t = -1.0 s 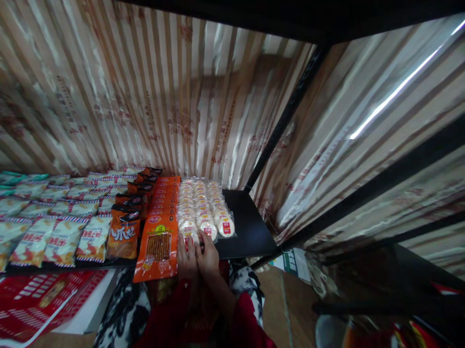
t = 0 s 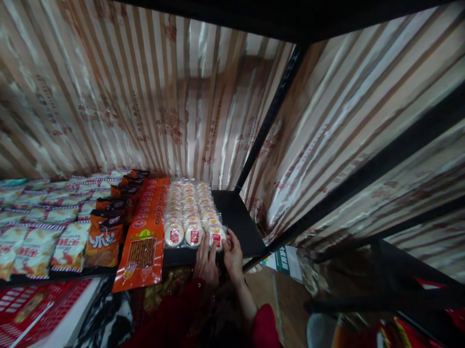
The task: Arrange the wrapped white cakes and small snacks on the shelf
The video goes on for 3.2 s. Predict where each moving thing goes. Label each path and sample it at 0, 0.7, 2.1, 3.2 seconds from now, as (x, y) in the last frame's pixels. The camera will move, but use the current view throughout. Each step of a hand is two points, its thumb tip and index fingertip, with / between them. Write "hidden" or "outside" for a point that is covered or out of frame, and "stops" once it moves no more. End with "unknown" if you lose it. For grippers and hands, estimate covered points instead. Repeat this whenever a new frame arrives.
left hand: (211, 261)/(215, 241) (212, 256)/(217, 243) (211, 247)/(214, 235) (204, 252)/(206, 237)
right hand: (226, 240)/(229, 230) (224, 235)/(226, 227) (222, 211)/(215, 208) (225, 222)/(223, 215)

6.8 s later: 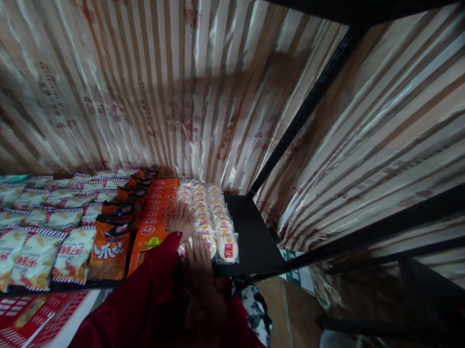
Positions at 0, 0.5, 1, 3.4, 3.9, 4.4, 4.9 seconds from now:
right hand: (185, 257)/(185, 243) (186, 256)/(186, 243) (189, 243)/(189, 229) (193, 243)/(195, 230) (193, 244)/(195, 230) (199, 207)/(201, 197) (197, 206)/(199, 197)

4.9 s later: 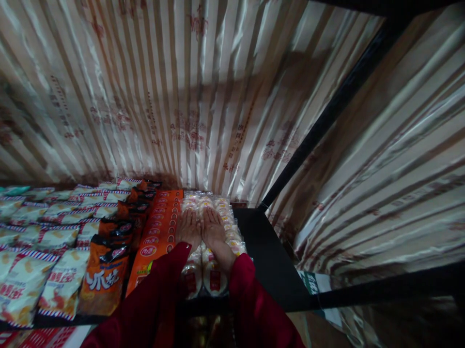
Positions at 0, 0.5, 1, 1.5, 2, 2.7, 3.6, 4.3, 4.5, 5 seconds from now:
left hand: (198, 232)/(197, 221) (196, 213)/(193, 204) (197, 213)/(192, 205) (215, 224)/(214, 212) (216, 224)/(215, 213) (222, 237)/(220, 223) (244, 314)/(237, 282) (240, 309)/(233, 278) (240, 313)/(234, 282) (240, 318)/(241, 293)
right hand: (203, 222)/(204, 211) (201, 213)/(203, 203) (200, 215)/(204, 203) (220, 214)/(220, 204) (221, 214)/(222, 205) (224, 222)/(225, 212) (250, 268)/(249, 251) (243, 269)/(245, 253) (248, 268)/(251, 252) (240, 262)/(237, 246)

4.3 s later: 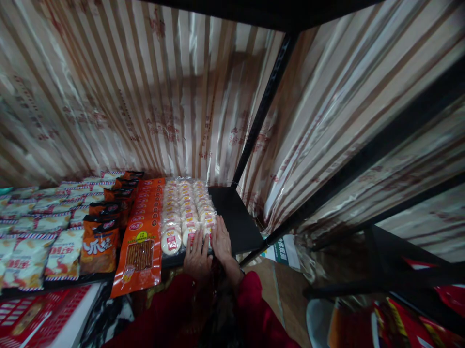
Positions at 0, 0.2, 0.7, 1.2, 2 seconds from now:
left hand: (212, 253)/(208, 235) (212, 256)/(208, 237) (213, 260)/(214, 245) (215, 260)/(214, 245) (207, 273)/(210, 255)
right hand: (215, 228)/(218, 218) (218, 226)/(222, 216) (211, 222)/(210, 213) (207, 220)/(204, 212) (224, 248)/(223, 236)

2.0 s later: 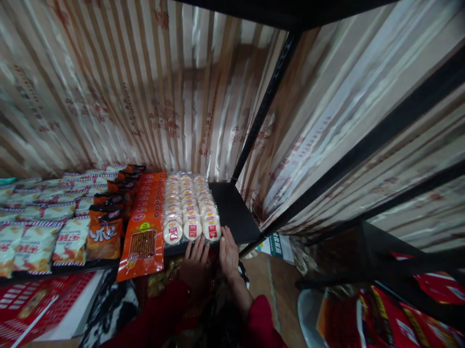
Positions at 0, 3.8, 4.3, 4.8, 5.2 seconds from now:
left hand: (208, 262)/(210, 245) (172, 325)/(180, 319) unknown

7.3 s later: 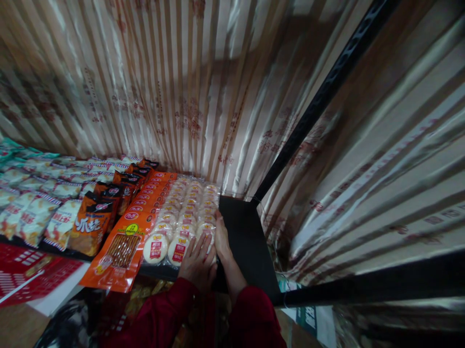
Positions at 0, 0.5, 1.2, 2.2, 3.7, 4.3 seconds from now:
left hand: (216, 264)/(216, 246) (216, 264)/(215, 246) (214, 263)/(215, 244) (212, 262)/(216, 245) (198, 296)/(206, 280) (197, 298)/(206, 280)

